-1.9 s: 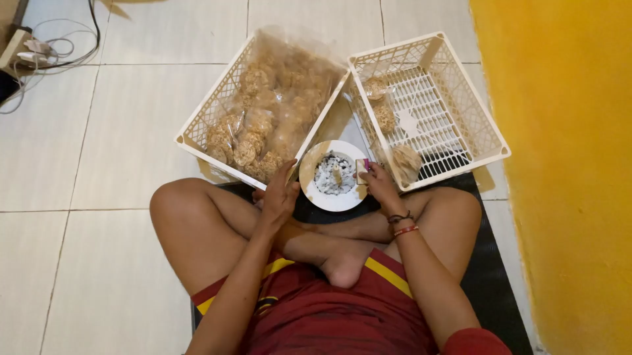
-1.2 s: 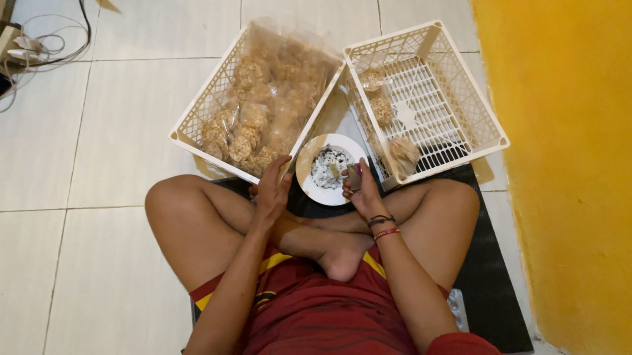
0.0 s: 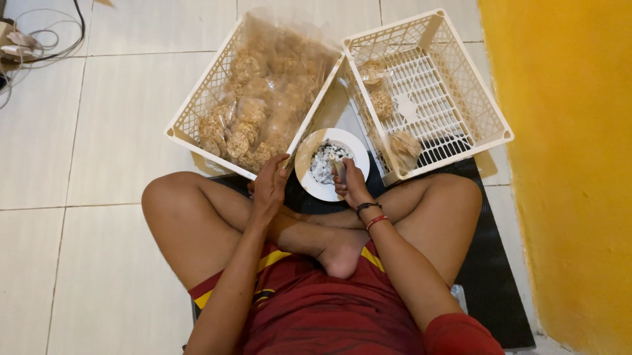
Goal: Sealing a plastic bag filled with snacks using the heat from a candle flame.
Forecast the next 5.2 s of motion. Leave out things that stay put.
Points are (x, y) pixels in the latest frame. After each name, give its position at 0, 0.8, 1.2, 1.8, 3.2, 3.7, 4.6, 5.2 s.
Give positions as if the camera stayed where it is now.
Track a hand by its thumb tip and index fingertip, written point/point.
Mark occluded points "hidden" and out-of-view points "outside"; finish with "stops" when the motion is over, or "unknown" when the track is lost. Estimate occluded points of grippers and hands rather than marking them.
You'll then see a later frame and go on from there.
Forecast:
purple and metallic lighter: (340, 172) (339, 172) (347, 171) (360, 161) (351, 157) (347, 137) stops
left hand: (283, 167)/(289, 155) (283, 167)/(289, 155) (283, 168)/(290, 156) (282, 169)/(289, 156) (287, 174)/(292, 161) (297, 140)/(299, 126) (313, 135)/(311, 123) (305, 127)/(304, 119)
right hand: (344, 159)/(333, 172) (344, 160)/(332, 173) (359, 154)/(337, 172) (363, 157)/(362, 154) (354, 161)/(352, 152) (366, 140)/(361, 133) (365, 148)/(371, 118) (398, 134)/(394, 125)

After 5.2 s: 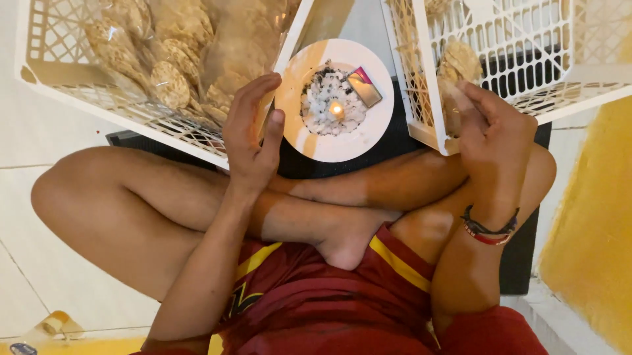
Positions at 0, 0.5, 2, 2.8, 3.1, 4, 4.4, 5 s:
clear bag of round crackers: (458, 71) (459, 81) (460, 120) stops
clear bag of round crackers: outside outside outside (416, 4) outside outside outside outside
left hand: (281, 112)/(277, 83) (280, 112)/(270, 79) (291, 130)/(283, 101) (299, 151)/(289, 116) (302, 149)/(293, 113) (306, 150)/(298, 114) stops
right hand: (468, 112)/(464, 88) (475, 110)/(483, 72) (452, 26)/(450, 16) outside outside outside outside outside

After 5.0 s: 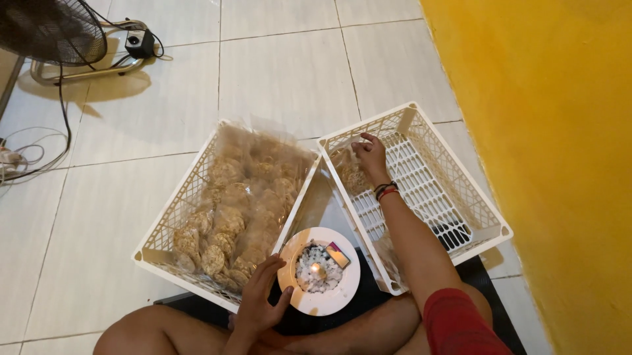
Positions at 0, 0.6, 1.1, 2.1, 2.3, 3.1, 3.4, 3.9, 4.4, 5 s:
clear bag of round crackers: (352, 170) (349, 163) (346, 159) (342, 158) (344, 157) (337, 167) stops
left hand: (291, 289)/(284, 265) (292, 290)/(285, 266) (292, 289)/(285, 267) (292, 290)/(286, 268) (292, 288)/(285, 267) (285, 280)/(277, 259) (274, 297)/(267, 280) (291, 326)/(287, 308) (301, 300)/(287, 286) (295, 296)/(282, 282)
right hand: (354, 145)/(361, 135) (361, 130)/(356, 140) (345, 172)/(361, 135) (341, 168)/(367, 129) (343, 168)/(371, 132) (378, 230)/(370, 222) (416, 254)/(404, 239) (398, 267)/(401, 260) (406, 273)/(409, 268) (408, 272)/(404, 266)

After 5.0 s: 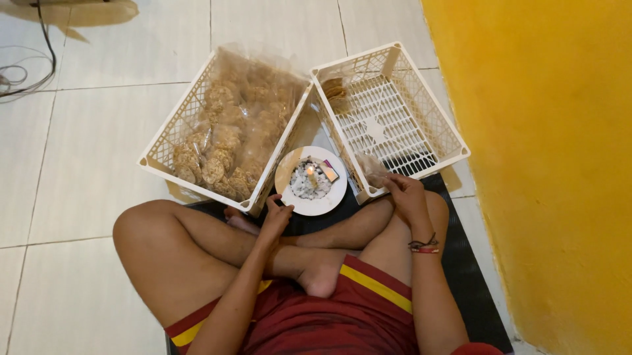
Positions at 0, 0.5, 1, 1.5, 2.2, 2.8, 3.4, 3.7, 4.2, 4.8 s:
clear bag of round crackers: (374, 171) (379, 170) (398, 193) (296, 250) (302, 253) (293, 245) (284, 237) (274, 232) (274, 216) (269, 211)
left hand: (291, 205)/(280, 197) (297, 214)/(294, 203) (307, 240)/(311, 227) (303, 256)/(303, 253) (301, 250)/(299, 234) (280, 224)/(283, 218) (256, 230)/(287, 197) (236, 225)/(264, 190) (228, 211)/(263, 170) (223, 206)/(252, 165)
right hand: (384, 180)/(382, 177) (408, 168)/(407, 168) (426, 175)/(427, 176) (337, 228)/(329, 190) (314, 227)/(311, 224) (320, 230)/(311, 209) (310, 234)/(304, 225) (310, 234)/(307, 227) (296, 239)/(295, 233) (288, 244)/(289, 248)

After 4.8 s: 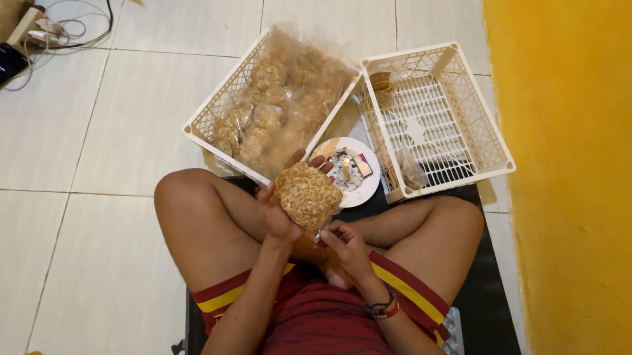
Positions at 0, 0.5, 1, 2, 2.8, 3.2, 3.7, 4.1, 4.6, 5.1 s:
clear bag of round crackers: (307, 196) (307, 200) (315, 198) (312, 205) (316, 205) (320, 208) (316, 203) (310, 206) (321, 204) (317, 202)
left hand: (269, 185)/(299, 150) (263, 187)/(295, 150) (285, 187)/(304, 178) (314, 207)/(309, 191) (315, 204)/(311, 192) (317, 210)/(316, 195) (317, 210)/(310, 189) (313, 213)/(304, 189) (330, 225)/(308, 179) (328, 222)/(315, 197)
right hand: (319, 232)/(319, 235) (315, 236)/(311, 244) (346, 209)/(343, 208) (344, 217)/(342, 216) (335, 227)/(331, 221) (338, 224)/(338, 219) (338, 222)/(338, 219) (347, 222)/(343, 218) (348, 221)/(345, 215) (341, 221)/(341, 212)

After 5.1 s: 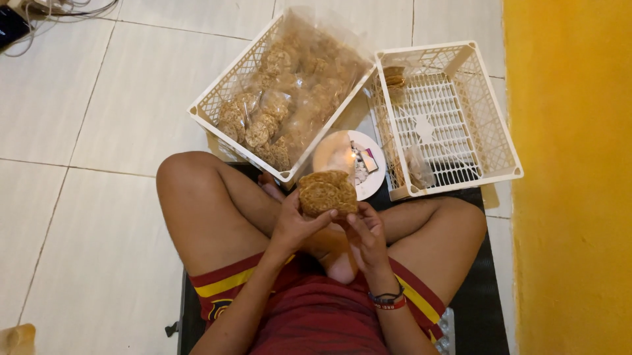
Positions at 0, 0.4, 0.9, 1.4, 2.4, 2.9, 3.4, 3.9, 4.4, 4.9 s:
clear bag of round crackers: (327, 194) (326, 198) (328, 203) (331, 206) (333, 234) (336, 232) (339, 226) (338, 198) (345, 182) (330, 180)
left hand: (337, 215)/(325, 189) (335, 217)/(326, 192) (332, 220)/(328, 198) (337, 224)/(331, 205) (335, 240)/(333, 222) (340, 238)/(337, 223) (343, 234)/(339, 214) (342, 205)/(334, 184) (348, 200)/(314, 167) (323, 190)/(321, 168)
right hand: (350, 215)/(350, 205) (350, 213)/(349, 212) (348, 214)/(350, 205) (345, 216)/(352, 199) (352, 209)/(349, 203) (349, 209)/(349, 208) (353, 205)/(351, 196) (375, 211)/(360, 197) (350, 206)/(356, 205) (357, 206)/(368, 193)

